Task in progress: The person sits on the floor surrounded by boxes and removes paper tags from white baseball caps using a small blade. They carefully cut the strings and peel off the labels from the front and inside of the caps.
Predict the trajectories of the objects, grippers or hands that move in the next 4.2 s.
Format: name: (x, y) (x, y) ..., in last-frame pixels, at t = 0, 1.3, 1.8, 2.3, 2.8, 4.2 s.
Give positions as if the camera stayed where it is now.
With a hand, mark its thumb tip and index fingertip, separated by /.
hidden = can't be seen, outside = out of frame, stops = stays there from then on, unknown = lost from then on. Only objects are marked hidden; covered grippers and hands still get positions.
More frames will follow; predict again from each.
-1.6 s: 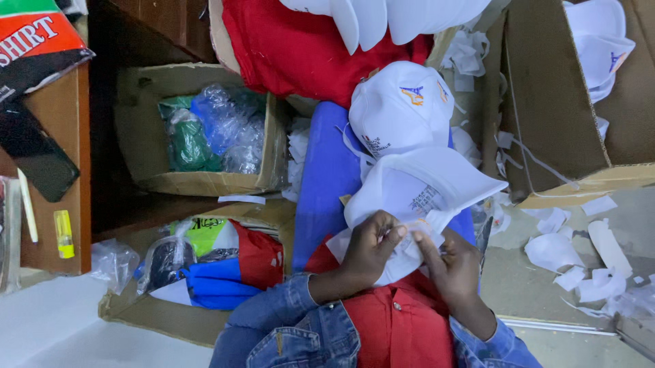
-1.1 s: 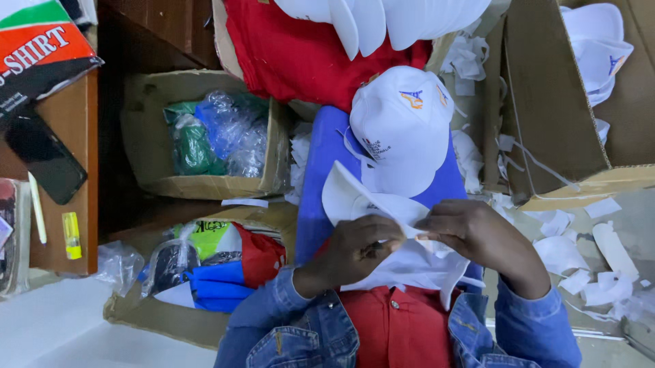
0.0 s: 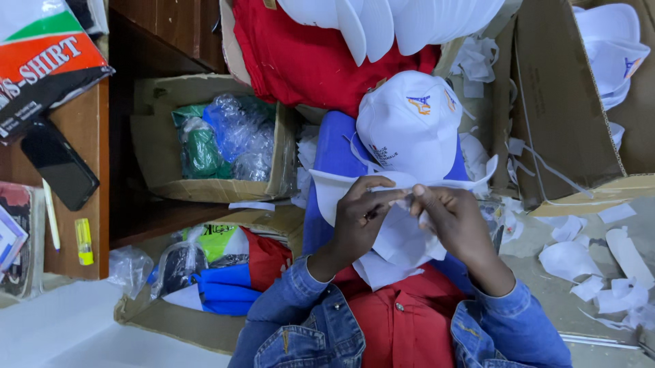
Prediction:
white baseball cap: (394, 210) (380, 200) stops
small thread snips: (372, 213) hidden (352, 172) (354, 174) (356, 173) (364, 173)
left hand: (387, 198)/(404, 189) (365, 184)/(352, 203) (374, 170)/(371, 180) (370, 173)/(375, 169) (373, 173)/(376, 167) (377, 174)/(379, 167)
right hand: (419, 185)/(413, 214) (397, 167)/(397, 178) (395, 170)/(395, 180) (397, 169)/(396, 177) (396, 171)/(395, 180) (395, 173)/(399, 185)

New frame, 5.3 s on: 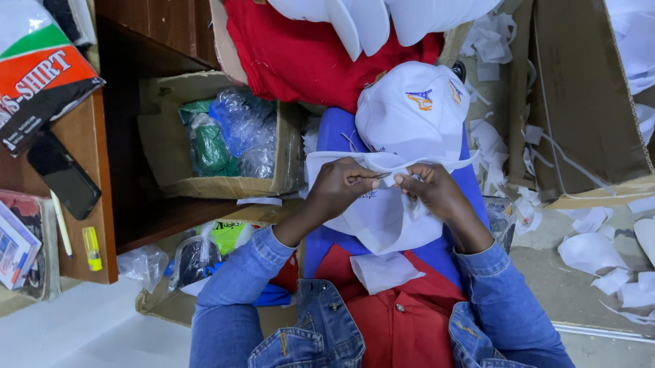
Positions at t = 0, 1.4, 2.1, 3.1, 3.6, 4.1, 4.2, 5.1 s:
white baseball cap: (382, 201) (380, 200) (380, 199) (395, 195) (462, 199) outside outside outside
white baseball cap: (411, 110) (411, 110) (411, 110) (411, 110) (411, 110) (411, 110) (425, 131) (430, 194)
small thread snips: (368, 178) (375, 175) (375, 174) (366, 154) (361, 143) (384, 151) (373, 141) (357, 186)
left hand: (376, 182)/(377, 173) (387, 177)/(390, 169) (390, 177)/(393, 170) (371, 231)/(353, 229) (373, 138)/(381, 132) (393, 150)/(394, 140) (391, 138)/(374, 117) (382, 182)/(375, 169)
right hand: (398, 179)/(399, 185) (397, 181)/(397, 186) (395, 183)/(396, 187) (495, 153)/(510, 144) (517, 177)/(511, 159) outside (637, 118)/(625, 115) (469, 154)/(450, 141)

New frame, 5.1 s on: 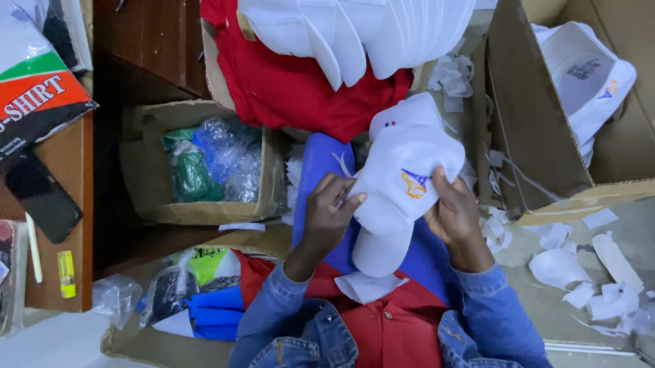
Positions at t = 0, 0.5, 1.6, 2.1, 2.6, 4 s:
white baseball cap: (404, 189) (382, 182) (383, 185) (381, 186) (376, 184) (371, 185)
small thread snips: (341, 197) (381, 208) (385, 210) (382, 210) (379, 209) (378, 214)
left hand: (364, 193)/(357, 182) (382, 217)/(384, 197) (378, 222)/(385, 203) (377, 218)/(386, 204) (374, 218)/(384, 203) (365, 220)/(380, 208)
right hand: (439, 168)/(423, 157) (416, 192)/(403, 193) (419, 205)/(407, 212) stops

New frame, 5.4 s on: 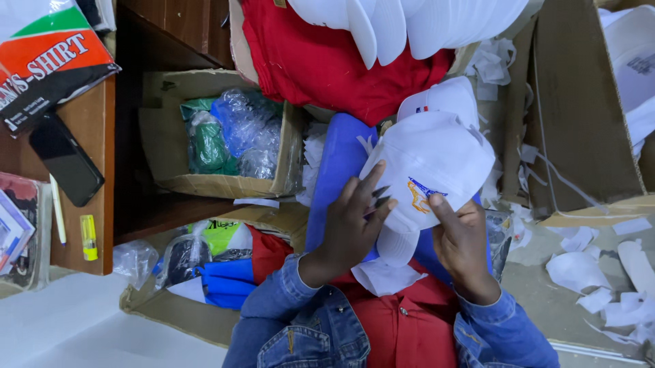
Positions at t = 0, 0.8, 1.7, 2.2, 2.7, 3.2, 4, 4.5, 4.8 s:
white baseball cap: (426, 176) (420, 178) (416, 180) (485, 204) (438, 226) (429, 214) (417, 208) stops
small thread snips: (378, 197) (400, 192) (393, 195) (323, 220) (366, 220) (391, 221) (377, 216) (368, 213) hidden
left hand: (393, 204)/(386, 166) (389, 202)/(401, 182) (381, 200)/(396, 188) (349, 219)/(366, 210) (385, 229)/(389, 232) (403, 231)/(402, 221) (389, 224)/(391, 225) (389, 218)/(386, 211) (386, 240)/(393, 239)
right hand: (436, 189)/(424, 184) (426, 200)/(431, 182) (419, 197)/(422, 182) (445, 260)/(428, 241) (426, 250)/(425, 238) (421, 226)/(421, 225) (395, 221)/(391, 222) (388, 221)/(389, 218) (393, 215)/(391, 212)

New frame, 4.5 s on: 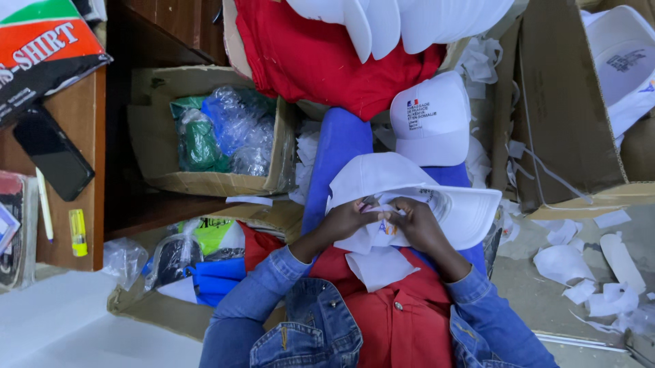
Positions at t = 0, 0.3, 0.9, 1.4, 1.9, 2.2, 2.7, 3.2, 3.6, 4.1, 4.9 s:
white baseball cap: (407, 199) (412, 198) (414, 194) (406, 211) (446, 206) (444, 206) (440, 206) (443, 207) (442, 212) (430, 215) (433, 175)
small thread snips: (364, 206) hidden hidden hidden (377, 201) (380, 195) (408, 223) (389, 226) (372, 228) (376, 222) (380, 213)
white backing paper scrap: hidden hidden hidden hidden hidden hidden (397, 196) (312, 200) hidden hidden hidden
left hand: (385, 211)/(381, 204) (383, 232)/(389, 231) (354, 234)/(372, 219) (372, 234)/(385, 226) (397, 208)/(381, 206) (395, 199)/(378, 207) (414, 225)/(404, 229) (334, 189)/(330, 178) (380, 221)/(399, 212) (383, 216)/(394, 201) (403, 217)/(397, 222)
right hand: (384, 214)/(384, 211) (389, 208)/(387, 205) (395, 198)/(392, 200) (372, 215)/(370, 201) (408, 188)/(430, 192) (400, 198)/(420, 187) (400, 199)/(419, 176) (400, 197)/(412, 194) (394, 227)/(404, 207) (386, 235)/(393, 217) (439, 231)/(434, 252)

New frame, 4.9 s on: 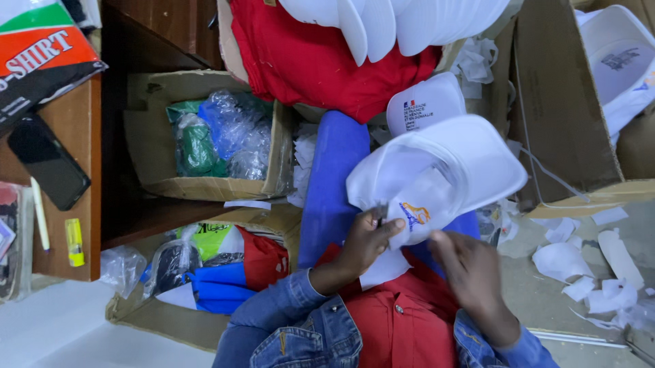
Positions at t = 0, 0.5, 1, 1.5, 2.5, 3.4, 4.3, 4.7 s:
white baseball cap: (430, 179) (427, 183) (413, 206) (394, 210) (441, 195) (401, 189) (456, 166) outside
small thread snips: (379, 218) (391, 234) (396, 236) (402, 238) hidden (330, 156) (358, 189) (382, 176)
white backing paper strip: hidden hidden (382, 250) (326, 160) hidden hidden hidden hidden
left hand: (401, 222)/(395, 226) (417, 245)/(398, 245) (380, 252)/(373, 248) (405, 240)/(405, 212) (338, 195)/(338, 190) (349, 156)/(350, 144) (377, 177)/(381, 160) (398, 174)/(402, 167)
right hand: (438, 235)/(433, 256) (414, 217)/(413, 240) (411, 254)/(411, 253) (418, 257)/(424, 266) (437, 233)/(438, 241) (449, 224)/(456, 216) (450, 207)/(482, 174) (648, 115)/outside

